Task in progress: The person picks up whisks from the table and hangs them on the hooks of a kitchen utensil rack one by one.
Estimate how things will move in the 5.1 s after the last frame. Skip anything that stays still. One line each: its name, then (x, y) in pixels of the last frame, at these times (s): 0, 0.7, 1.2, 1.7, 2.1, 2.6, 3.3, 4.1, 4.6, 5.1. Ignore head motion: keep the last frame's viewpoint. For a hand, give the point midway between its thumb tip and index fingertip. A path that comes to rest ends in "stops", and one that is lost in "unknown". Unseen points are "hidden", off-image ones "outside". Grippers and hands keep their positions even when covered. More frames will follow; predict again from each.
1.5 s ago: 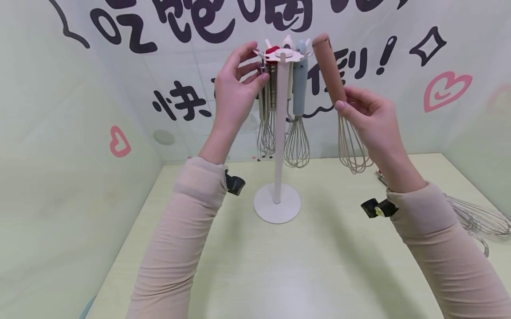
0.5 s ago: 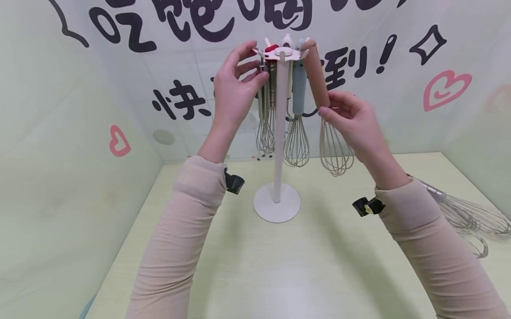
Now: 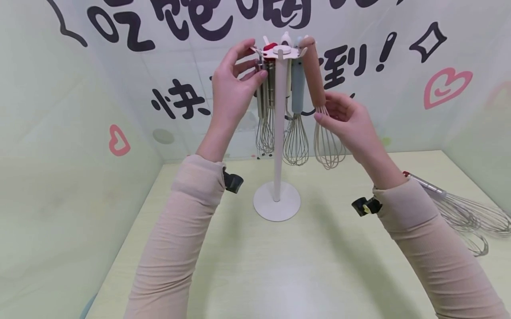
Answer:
right hand: (309, 107) (334, 106) (374, 127) (391, 158) (399, 176) (402, 186) (402, 191) (396, 192) (394, 195) (393, 196)

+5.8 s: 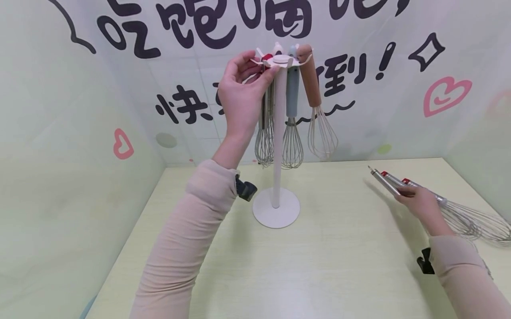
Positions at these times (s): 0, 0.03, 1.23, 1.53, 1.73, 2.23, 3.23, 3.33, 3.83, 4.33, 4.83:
all-steel whisk with hanging loop: (406, 200) (405, 199) (383, 167) (379, 158) (375, 151) (365, 135) (343, 126) (341, 126) (336, 128) (330, 130) (322, 133)
right hand: (388, 192) (387, 191) (366, 150) (362, 140) (360, 134) (351, 118) (327, 111) (326, 112) (321, 112) (316, 117) (308, 120)

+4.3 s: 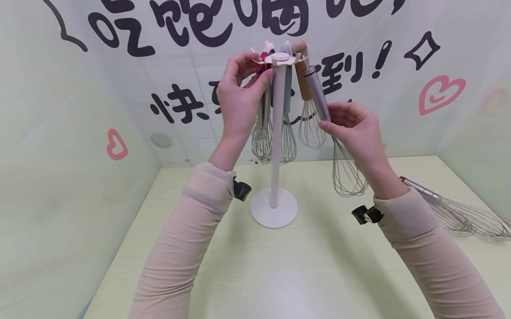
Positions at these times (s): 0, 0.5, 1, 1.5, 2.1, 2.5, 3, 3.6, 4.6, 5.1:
all-steel whisk with hanging loop: (329, 129) (320, 132) (306, 135) (297, 131) (297, 127) stops
steel whisk with red cap: (436, 207) (436, 207) (436, 207) (436, 207) (436, 207) (436, 207) (436, 207) (436, 207) (420, 196) (419, 196)
right hand: (314, 116) (306, 120) (296, 125) (292, 130) (320, 131) (347, 142) (381, 158) (396, 175) (401, 186) (398, 189)

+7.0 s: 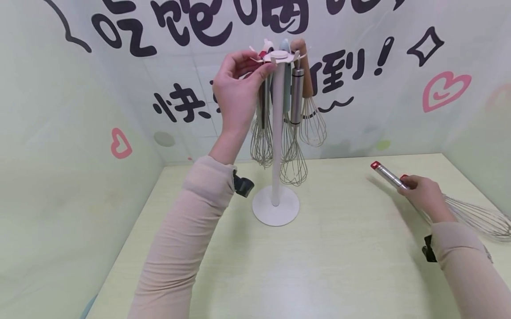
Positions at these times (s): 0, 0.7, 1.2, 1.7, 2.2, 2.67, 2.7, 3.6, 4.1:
steel whisk with red cap: (413, 195) (398, 174) (384, 156) (368, 139) (356, 126) (345, 120) (344, 119) (333, 112) (335, 110)
left hand: (258, 60) (263, 61) (270, 59) (267, 55) (258, 56) stops
right hand: (391, 185) (382, 161) (370, 143) (358, 127) (346, 117) (334, 113) (334, 112) (322, 103) (324, 103)

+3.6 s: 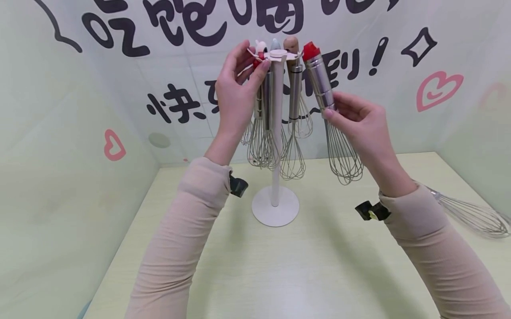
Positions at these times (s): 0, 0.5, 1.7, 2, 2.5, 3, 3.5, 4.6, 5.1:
steel whisk with red cap: (329, 113) (331, 111) (325, 119) (314, 121) (299, 119) stops
right hand: (318, 104) (319, 103) (313, 110) (303, 114) (294, 116) (292, 115) (298, 115) (368, 133) (391, 150)

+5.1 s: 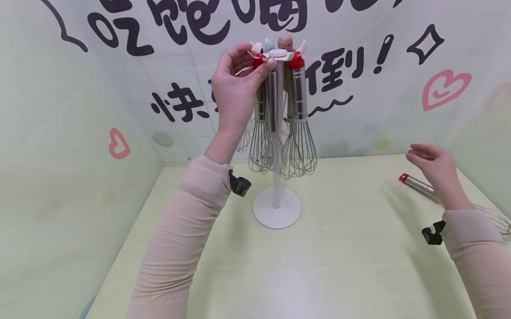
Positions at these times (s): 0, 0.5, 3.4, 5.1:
steel whisk with red cap: (446, 200) (446, 200) (439, 201) (384, 140)
right hand: (396, 150) (410, 164) (417, 194) (375, 118)

